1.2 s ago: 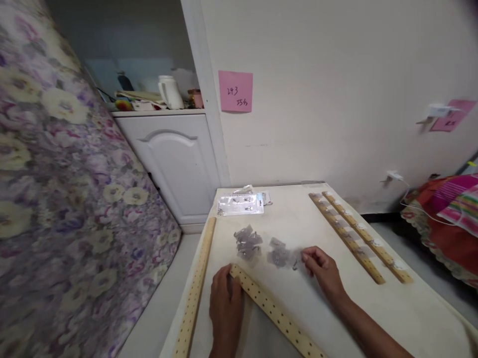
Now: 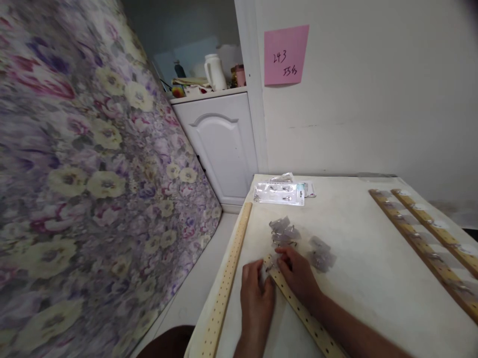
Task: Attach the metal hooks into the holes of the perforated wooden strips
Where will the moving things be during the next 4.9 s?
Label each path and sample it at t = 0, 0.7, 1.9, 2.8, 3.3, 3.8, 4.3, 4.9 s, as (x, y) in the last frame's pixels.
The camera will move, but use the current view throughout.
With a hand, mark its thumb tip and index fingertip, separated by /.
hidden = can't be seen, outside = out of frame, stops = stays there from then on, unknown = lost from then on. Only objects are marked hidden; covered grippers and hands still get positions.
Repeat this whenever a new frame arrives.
left hand: (267, 277)/(265, 261) (269, 274)/(269, 263) (271, 274)/(270, 262) (268, 307)/(272, 276) (268, 307)/(272, 276) (267, 305)/(272, 276) (268, 305)/(275, 276) (269, 310)/(275, 277)

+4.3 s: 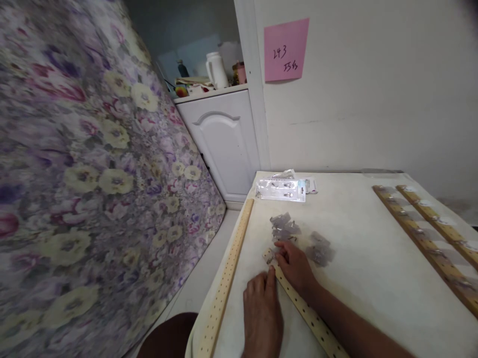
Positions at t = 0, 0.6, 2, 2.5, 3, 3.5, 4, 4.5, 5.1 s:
metal hook with clear pad: hidden hidden (313, 270) (302, 285) (328, 275) (316, 283) (315, 281) (297, 289) (291, 280)
left hand: (266, 295)/(273, 269) (267, 300)/(273, 270) (293, 311)/(300, 304) (301, 292)/(305, 308) (325, 274)/(324, 292) (317, 276)/(321, 291) (314, 290)/(319, 298) (302, 302)/(292, 283) (289, 292)/(284, 281)
right hand: (280, 255)/(275, 246) (281, 255)/(274, 245) (328, 282)/(322, 282) (316, 309)/(309, 310) (337, 263)/(332, 260) (319, 280)/(318, 276) (322, 275)/(324, 277) (308, 287)/(313, 292) (302, 278)/(308, 284)

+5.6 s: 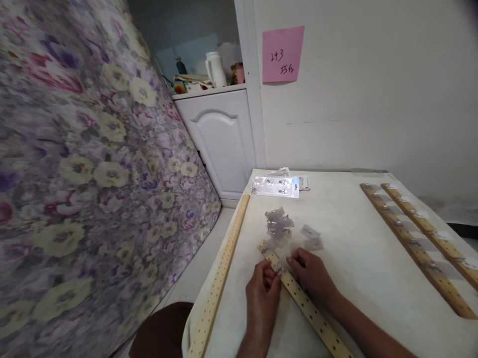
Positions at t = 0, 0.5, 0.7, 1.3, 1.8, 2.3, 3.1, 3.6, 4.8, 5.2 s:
metal hook with clear pad: hidden hidden hidden hidden hidden hidden hidden hidden (298, 248) (293, 262)
left hand: (279, 277)/(274, 266) (276, 275)/(272, 264) (276, 276)/(272, 266) (273, 285)/(272, 271) (274, 281)/(276, 274) (274, 277)/(275, 274) (275, 277)/(279, 269) (275, 276)/(279, 271) (269, 274)/(268, 265) (285, 286)/(288, 280)
right hand: (290, 259)/(295, 268) (293, 257)/(291, 265) (297, 258)/(297, 266) (291, 273)/(280, 263) (291, 271)/(283, 262) (291, 270)/(284, 261) (291, 269)/(283, 262) (290, 270)/(281, 266) (307, 260)/(303, 260) (301, 277)/(301, 279)

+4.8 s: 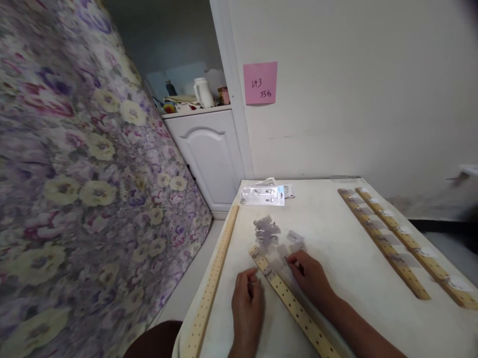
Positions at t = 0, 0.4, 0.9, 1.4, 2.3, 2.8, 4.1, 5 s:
metal hook with clear pad: (284, 254) (278, 266) (279, 281) (285, 290) stops
left hand: (258, 280)/(257, 273) (271, 289)/(274, 283) (278, 288)/(278, 309) (279, 301)/(283, 313) (282, 300)/(282, 300) (282, 299)/(283, 298) (282, 301)/(285, 299) (282, 301)/(282, 302)
right hand: (292, 264)/(289, 265) (286, 279)/(286, 281) (289, 274)/(288, 268) (293, 281)/(295, 283) (293, 280)/(293, 282) (294, 278)/(293, 281) (291, 285)/(290, 280) (289, 282)/(289, 275)

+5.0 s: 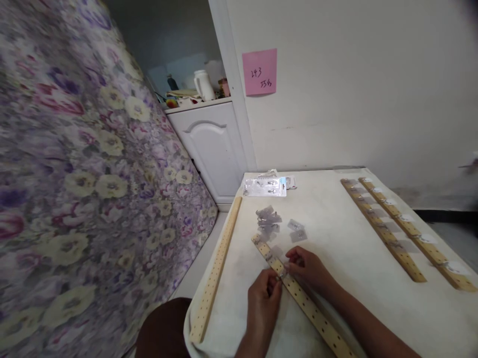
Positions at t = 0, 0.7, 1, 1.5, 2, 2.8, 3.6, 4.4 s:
perforated wooden strip: (302, 298) (304, 302) (297, 302) (270, 292) (268, 296) (273, 294) stops
metal hook with clear pad: (285, 271) (263, 255) stops
metal hook with clear pad: (298, 236) (298, 236) (298, 236) (298, 236) (298, 236) (299, 236) (269, 275) (271, 280)
left hand: (280, 281)/(280, 282) (257, 299)/(259, 295) (254, 303)/(258, 302) (252, 304)/(256, 306) (253, 303)/(257, 304) (257, 299)/(261, 301) (267, 276)/(274, 285) (269, 284)/(273, 280)
right hand: (288, 265)/(288, 259) (309, 324)/(314, 310) (310, 319)/(311, 316) (275, 296)/(278, 291) (277, 287)/(280, 286) (307, 240)/(308, 242) (281, 287)/(274, 287) (276, 272)/(280, 272)

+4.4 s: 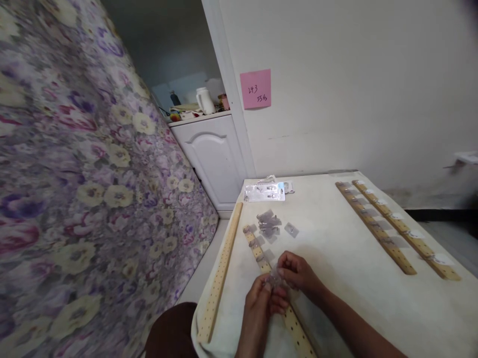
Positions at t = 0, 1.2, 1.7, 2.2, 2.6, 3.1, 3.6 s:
left hand: (272, 281)/(276, 278) (266, 307)/(271, 286) stops

